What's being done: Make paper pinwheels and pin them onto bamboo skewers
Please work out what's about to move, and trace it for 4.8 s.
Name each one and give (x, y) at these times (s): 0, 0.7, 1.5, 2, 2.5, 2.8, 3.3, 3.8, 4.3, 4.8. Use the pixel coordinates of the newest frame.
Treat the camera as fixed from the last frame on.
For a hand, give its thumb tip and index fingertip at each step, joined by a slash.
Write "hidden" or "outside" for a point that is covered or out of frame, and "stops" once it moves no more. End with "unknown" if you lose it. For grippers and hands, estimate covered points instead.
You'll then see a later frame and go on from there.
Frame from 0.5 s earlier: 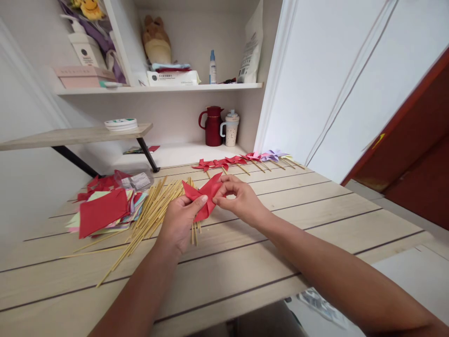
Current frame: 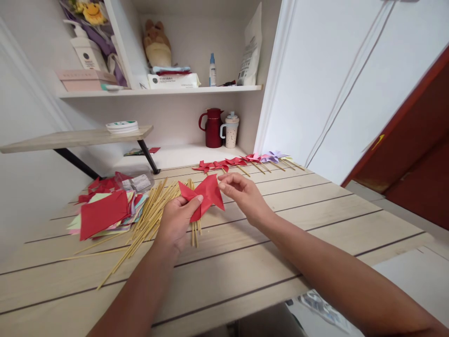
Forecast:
red paper pinwheel: (203, 196) (203, 195) (211, 201) (211, 202) (214, 194) (216, 189) (210, 195) (205, 196) (188, 194) (188, 192)
left hand: (206, 196)/(203, 198) (206, 196)/(203, 198) (209, 202)/(211, 206) (211, 203)/(212, 207) (201, 191)/(178, 168) (212, 195)/(205, 184) (215, 197)/(210, 194) (209, 196)/(204, 195) (186, 195)/(184, 195) (188, 193)/(183, 195)
right hand: (219, 185)/(222, 190) (217, 189)/(224, 184) (210, 207)/(208, 180) (212, 205)/(214, 207) (214, 196)/(220, 199) (217, 189)/(219, 191) (212, 197)/(216, 198) (210, 195)/(216, 200) (212, 194)/(215, 196) (214, 194)/(216, 194)

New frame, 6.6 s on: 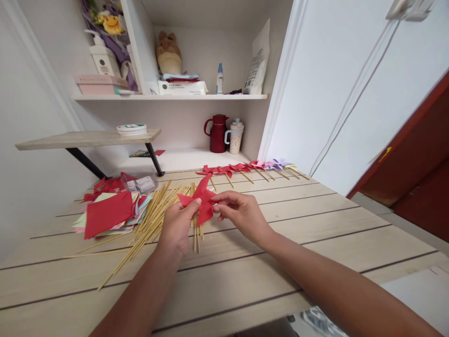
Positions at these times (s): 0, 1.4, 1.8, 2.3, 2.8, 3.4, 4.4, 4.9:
red paper pinwheel: (200, 200) (206, 207) (207, 207) (208, 205) stops
left hand: (205, 200)/(203, 200) (208, 206)/(204, 206) (210, 206)/(205, 207) (214, 206)/(212, 207) (213, 205)/(211, 208) (207, 202)/(205, 201) stops
right hand: (213, 207)/(210, 202) (224, 208)/(214, 207) (221, 215)/(212, 211) (217, 209)/(216, 214) (215, 209)/(217, 208) (217, 206)/(216, 200) (222, 200)/(220, 201) (226, 202)/(219, 203)

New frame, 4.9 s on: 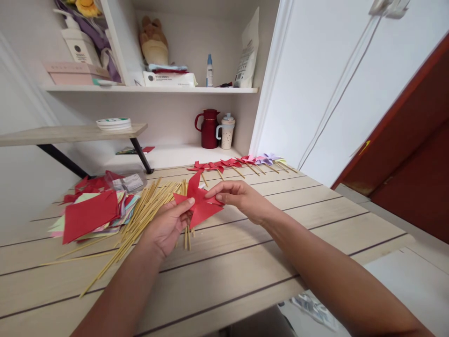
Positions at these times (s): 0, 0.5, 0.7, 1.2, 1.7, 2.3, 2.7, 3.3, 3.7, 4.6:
left hand: (197, 201)/(195, 199) (199, 201)/(197, 200) (202, 201)/(202, 200) (204, 201)/(203, 200) (203, 199)/(200, 199) (206, 199)/(202, 198) (206, 198)/(203, 199) (207, 198)/(203, 199) (207, 199)/(203, 199) (205, 192)/(205, 200)
right hand: (215, 198)/(208, 199) (209, 212)/(206, 208) (207, 213)/(208, 213) (207, 205)/(210, 210) (205, 203)/(210, 207) (206, 199)/(210, 205) (206, 196)/(209, 201) (206, 198)/(212, 186) (205, 199)/(213, 172) (207, 199)/(216, 169)

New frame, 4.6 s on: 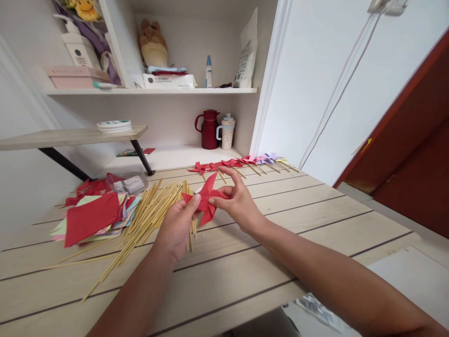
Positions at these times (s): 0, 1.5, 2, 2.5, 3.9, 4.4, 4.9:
left hand: (206, 193)/(207, 201) (207, 199)/(204, 202) (208, 199)/(205, 202) (206, 198)/(202, 201) (201, 196)/(197, 199) (199, 197)/(197, 199) (205, 197)/(201, 197)
right hand: (209, 200)/(218, 169) (207, 200)/(213, 177) (207, 201)/(214, 175) (206, 200)/(211, 177) (205, 199)/(207, 198) (203, 202)/(205, 200) (204, 201)/(206, 204)

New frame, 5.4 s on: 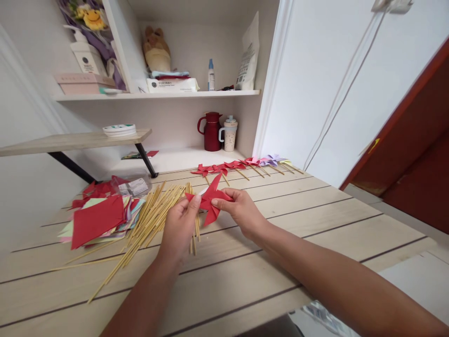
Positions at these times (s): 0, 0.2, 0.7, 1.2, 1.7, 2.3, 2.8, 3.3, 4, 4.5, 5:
red paper pinwheel: (209, 199) (210, 199) (209, 200) (209, 198) (208, 201) (208, 203) (202, 196) (187, 191) (183, 190) (169, 191) (169, 190)
left hand: (204, 194)/(208, 199) (210, 198)/(206, 193) (210, 201)/(203, 199) (204, 202)/(192, 179) (208, 207)/(207, 203) (207, 205)/(206, 204) (200, 199)/(200, 198) (190, 196)/(188, 197) (183, 197)/(182, 196) (173, 195)/(173, 201) (173, 195)/(172, 199)
right hand: (210, 201)/(214, 204) (211, 200)/(216, 204) (210, 200)/(216, 205) (213, 200)/(215, 204) (215, 205)/(217, 211) (215, 207)/(212, 210) (214, 199)/(211, 197) (222, 185)/(221, 185) (222, 189)/(218, 192) (219, 199)/(208, 197) (216, 205)/(215, 196)

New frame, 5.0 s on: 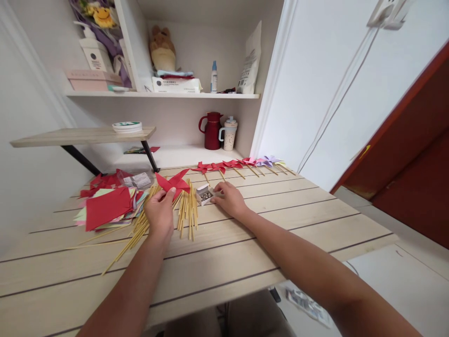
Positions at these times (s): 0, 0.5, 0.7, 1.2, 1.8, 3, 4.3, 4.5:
red paper pinwheel: (172, 184) (173, 185) (174, 184) (174, 185) (172, 186) (174, 187) (180, 187) (182, 187)
small box of metal pins: (204, 195) (205, 194) (206, 194) (207, 191) (204, 192) (210, 190) stops
left hand: (175, 189)/(174, 193) (176, 189)/(174, 193) (178, 189)/(176, 193) (178, 189)/(176, 193) (175, 190)/(174, 194) (177, 190)/(175, 193) (183, 190)/(180, 196) (185, 192)/(182, 195)
right hand: (213, 200)/(213, 192) (210, 201)/(210, 197) (211, 199)/(213, 198) (212, 191)/(210, 193) (206, 192)/(205, 194) (211, 189)/(211, 191) (206, 215)/(205, 215) (205, 215)/(206, 214)

